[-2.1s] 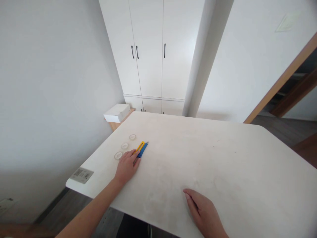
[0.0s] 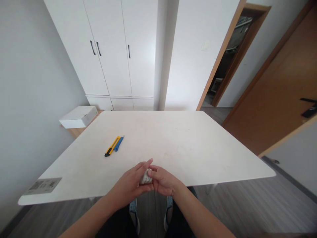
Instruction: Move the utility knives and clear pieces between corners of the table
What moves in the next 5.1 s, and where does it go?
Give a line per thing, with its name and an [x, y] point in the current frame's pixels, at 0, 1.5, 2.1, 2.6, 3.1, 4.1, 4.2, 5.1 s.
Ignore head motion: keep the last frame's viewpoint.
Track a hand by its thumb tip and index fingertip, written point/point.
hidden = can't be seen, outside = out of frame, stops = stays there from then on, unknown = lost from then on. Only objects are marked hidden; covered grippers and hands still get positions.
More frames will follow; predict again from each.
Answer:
clear tape rolls: [147, 177] [136, 149] [161, 142] [163, 143] stops
left hand: [148, 187]/[152, 160] [108, 148]/[108, 141] [110, 160]/[112, 161] stops
right hand: [148, 173]/[140, 170] [140, 149]/[136, 149] [164, 146]/[161, 141] [166, 147]/[162, 142] [166, 147]/[160, 144] stops

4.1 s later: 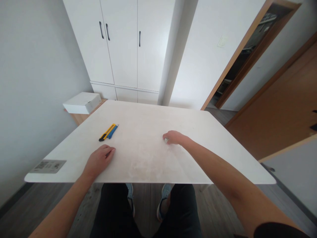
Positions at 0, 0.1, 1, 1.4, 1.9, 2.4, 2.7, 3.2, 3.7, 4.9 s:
yellow utility knife: [107, 133] [107, 133] [107, 133] [107, 133] [107, 133] [107, 133] [107, 133] [107, 133] [107, 133] [109, 126]
clear tape rolls: [166, 140] [166, 140] [166, 140] [166, 140] [166, 140] [166, 140] [167, 140] [203, 132] stops
right hand: [168, 143]/[164, 140] [168, 143]/[164, 139] [168, 144]/[164, 139] [168, 144]/[164, 139] [167, 144]/[164, 139] [168, 144]/[164, 139] [170, 143]/[165, 138] [205, 136]/[201, 132] [202, 139]/[199, 133] [99, 137]/[102, 136]

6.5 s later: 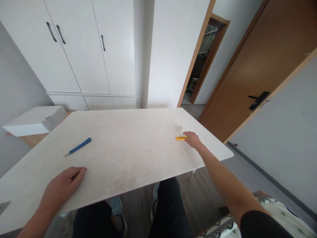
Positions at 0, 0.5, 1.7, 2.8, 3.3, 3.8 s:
blue utility knife: [79, 146] [79, 146] [162, 153] [190, 144] stops
right hand: [184, 140]/[181, 136] [148, 145]/[146, 146] [168, 153]/[166, 150] [177, 147]/[175, 146] [163, 155]/[162, 153] [163, 154]/[163, 153]

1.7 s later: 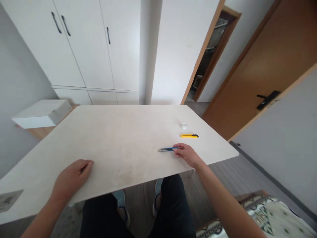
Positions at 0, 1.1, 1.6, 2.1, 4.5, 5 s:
blue utility knife: [168, 149] [196, 142] stops
clear tape rolls: [184, 126] [184, 126] [184, 126] [184, 126] [183, 125] [199, 132]
right hand: [175, 150]/[172, 147] [183, 144]/[181, 143] [169, 151]/[168, 150] [169, 151]/[168, 150] [184, 130]/[180, 124] [194, 131]/[194, 131]

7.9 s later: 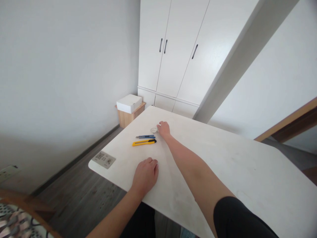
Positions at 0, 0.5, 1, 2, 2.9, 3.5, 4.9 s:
right hand: [157, 125]/[158, 124] [162, 137]/[159, 129] [163, 139]/[161, 132] [237, 214]/[227, 205] [171, 142]/[170, 140] [159, 131]/[158, 126] [154, 133]/[149, 131]

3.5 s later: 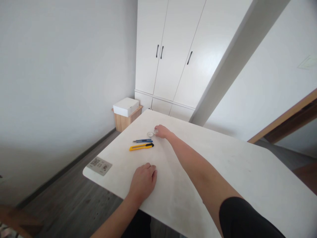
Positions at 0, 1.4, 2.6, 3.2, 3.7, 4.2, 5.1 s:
yellow utility knife: [141, 147] [141, 147] [141, 147] [141, 147] [141, 147] [141, 147] [151, 152]
clear tape rolls: [153, 134] [148, 134] [166, 141] [293, 198] [283, 195] [293, 200] [293, 200]
left hand: [155, 170]/[155, 173] [155, 169]/[155, 173] [155, 170]/[155, 172] [155, 170]/[151, 167] [154, 170]/[151, 168] [155, 170]/[154, 170] [154, 170]/[155, 172]
right hand: [156, 134]/[155, 129] [152, 137]/[146, 135] [168, 145]/[163, 139] [296, 208]/[283, 195] [285, 205]/[276, 192] [247, 186]/[245, 181] [161, 153]/[158, 152]

